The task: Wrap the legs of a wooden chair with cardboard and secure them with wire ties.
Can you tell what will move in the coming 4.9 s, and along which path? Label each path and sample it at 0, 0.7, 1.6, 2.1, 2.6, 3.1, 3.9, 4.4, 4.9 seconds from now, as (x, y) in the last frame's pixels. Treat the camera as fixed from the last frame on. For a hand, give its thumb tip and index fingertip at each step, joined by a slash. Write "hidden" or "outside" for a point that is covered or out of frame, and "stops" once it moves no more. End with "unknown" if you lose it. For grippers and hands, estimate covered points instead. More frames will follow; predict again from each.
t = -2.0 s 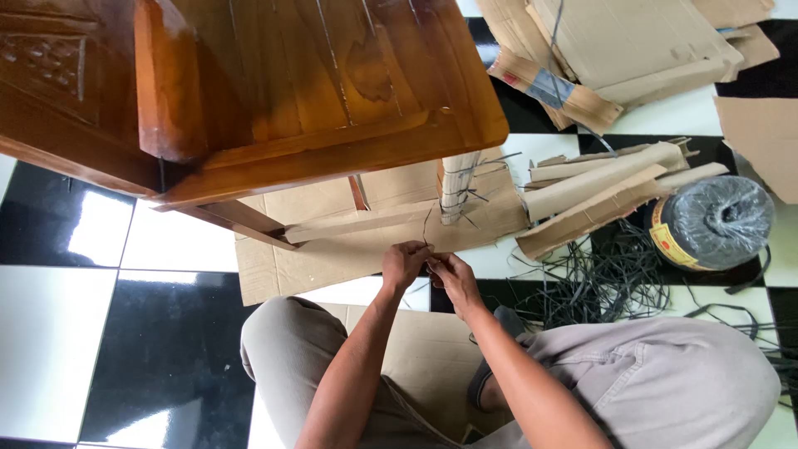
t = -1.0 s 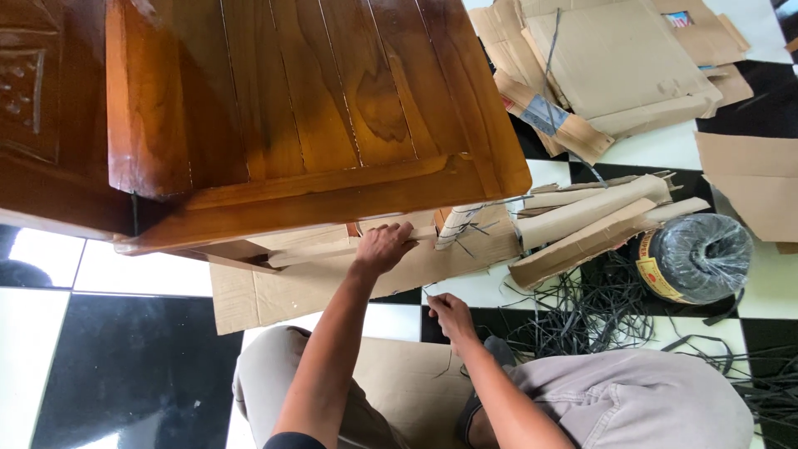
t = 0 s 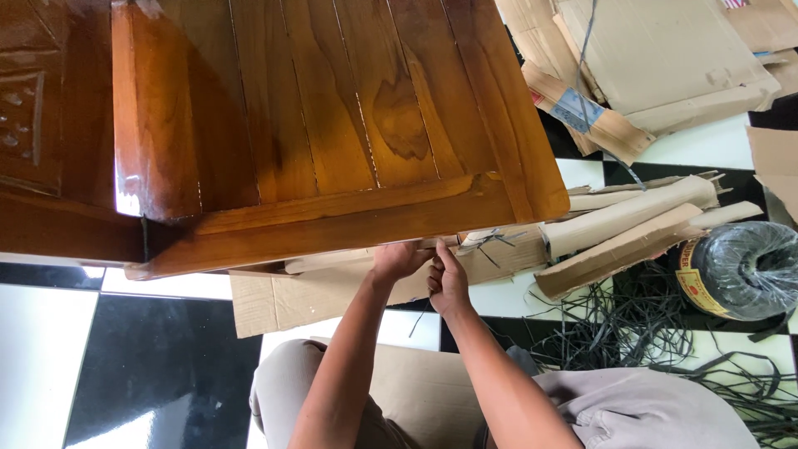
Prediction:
black wire tie: (433, 281) (435, 280) (437, 249) (436, 246) (444, 249) (437, 242) stops
left hand: (431, 255)/(420, 246) (428, 234)/(426, 237) (431, 239)/(426, 234) (430, 242)/(428, 234) (426, 240)/(422, 229) (434, 242)/(428, 229) (432, 238)/(427, 240) stops
right hand: (439, 240)/(442, 257) (435, 240)/(445, 256) (438, 233)/(435, 237) (438, 232)/(434, 235) (445, 252)/(441, 250) (439, 247)/(433, 244) (450, 228)/(434, 243) (437, 250)/(445, 237) (432, 246)/(438, 242)

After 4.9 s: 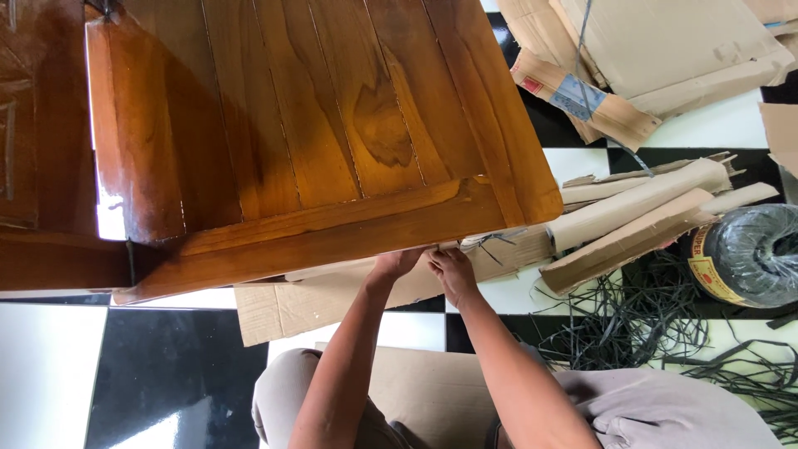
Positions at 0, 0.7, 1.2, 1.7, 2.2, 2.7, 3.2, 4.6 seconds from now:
left hand: (427, 238)/(424, 244) (437, 247)/(427, 244) (441, 250)/(432, 249) (435, 250)/(430, 251) (424, 241)/(423, 247) (436, 244)/(431, 247) (439, 252)/(429, 248) (440, 251)/(429, 247)
right hand: (429, 252)/(435, 247) (442, 271)/(442, 278) (445, 270)/(448, 267) (437, 260)/(445, 246) (437, 258)/(447, 236) (436, 263)/(439, 267) (437, 266)/(441, 266) (438, 259)/(440, 256)

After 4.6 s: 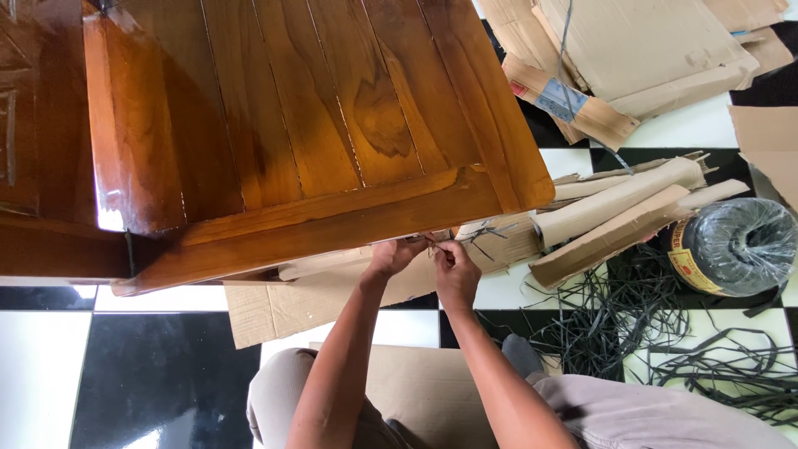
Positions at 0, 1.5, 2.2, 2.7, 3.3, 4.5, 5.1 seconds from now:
left hand: (438, 244)/(427, 241) (414, 229)/(417, 231) (411, 235)/(408, 226) (422, 234)/(423, 232) (429, 241)/(419, 240) (430, 239)/(424, 240) (425, 244)/(427, 239)

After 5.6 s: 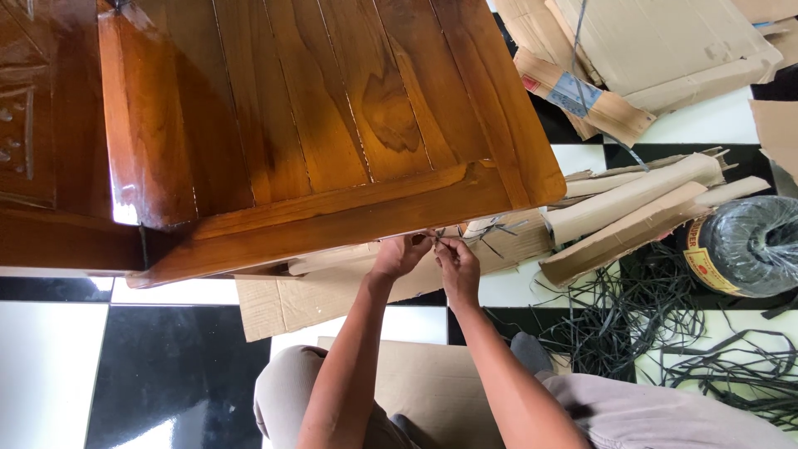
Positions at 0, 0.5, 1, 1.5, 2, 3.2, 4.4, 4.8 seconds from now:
wooden chair: (264, 145) (264, 145) (264, 145) (264, 145) (264, 145) (264, 145) (264, 145) (234, 146)
black wire tie: hidden hidden hidden (491, 315) (499, 325) (473, 324) hidden hidden
left hand: (432, 244)/(432, 240) (430, 242)/(425, 240) (433, 239)/(432, 235) (418, 245)/(428, 237) (437, 280)/(444, 272) (476, 312)/(470, 307) (415, 299)/(412, 283) (234, 269)/(217, 280)
right hand: (436, 246)/(436, 243) (440, 261)/(440, 262) (440, 279)/(439, 280) (490, 322)/(491, 315) (504, 336)/(509, 325) (478, 320)/(475, 316) (482, 305)/(488, 317) (459, 245)/(507, 212)

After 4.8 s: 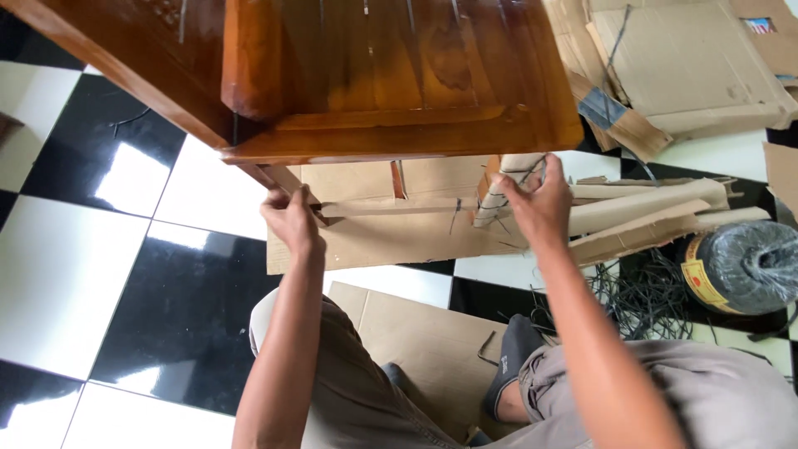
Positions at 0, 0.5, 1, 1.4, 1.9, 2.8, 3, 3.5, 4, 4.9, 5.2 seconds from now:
wooden chair: (337, 69) (324, 62) (317, 56) (313, 60) (322, 69) (319, 54) stops
black wire tie: hidden hidden hidden hidden (527, 142) (443, 240) (438, 233) (421, 237) (421, 238) (421, 239) (428, 237)
narrow folded cardboard strip: (399, 207) (399, 207) (399, 207) (399, 207) (399, 207) (416, 193) (415, 194) hidden hidden hidden hidden
left hand: (299, 188)/(283, 196) (288, 167)/(278, 168) (291, 159)/(279, 166) (303, 182)/(287, 180) (307, 198)/(292, 190) (407, 192)/(411, 179) (405, 189)/(409, 192) (410, 180)/(408, 187) (406, 180)/(404, 185) (364, 219)/(362, 220) (359, 221)/(358, 221)
right hand: (493, 170)/(532, 154) (489, 160)/(514, 149) (489, 136)/(507, 140) (494, 124)/(521, 140) (498, 133)/(524, 130) (447, 234)/(442, 240) (438, 218)/(432, 224) (426, 204)/(421, 194) (419, 204)/(419, 192) (422, 204)/(420, 193) (428, 207)/(425, 199)

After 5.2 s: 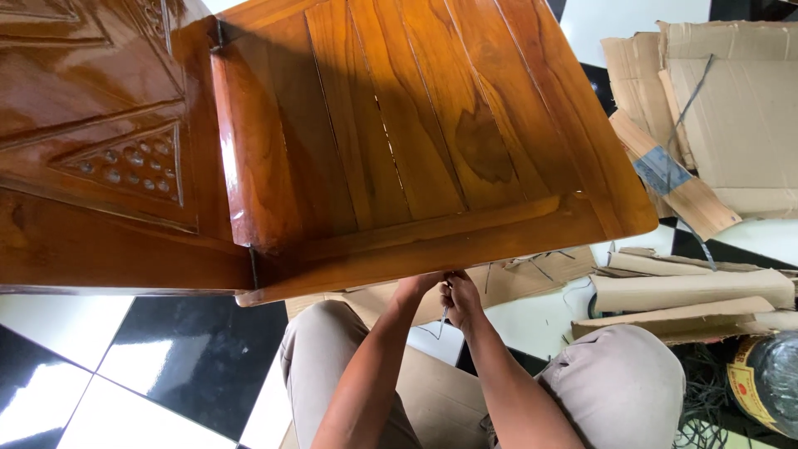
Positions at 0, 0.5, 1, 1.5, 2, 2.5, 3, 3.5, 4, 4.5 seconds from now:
black wire tie: (445, 312) (445, 312) (434, 275) (437, 259) (444, 265) (445, 259) (434, 268) (438, 265) (440, 271) (438, 272)
left hand: (372, 291)/(370, 289) (428, 255)/(425, 252) (430, 252)/(421, 263) (432, 265)/(437, 261) (443, 266)/(446, 263) (434, 260)/(436, 256) (433, 263)/(425, 272) (434, 263)/(431, 269) (437, 256)/(439, 256) (437, 258)/(439, 255)
right hand: (449, 278)/(447, 268) (446, 278)/(442, 267) (430, 281)/(428, 289) (443, 247)/(443, 258) (448, 237)/(447, 248) (463, 249)/(453, 266) (433, 270)/(446, 251) (429, 266)/(436, 274) (440, 279)/(440, 290) (438, 283)/(440, 292)

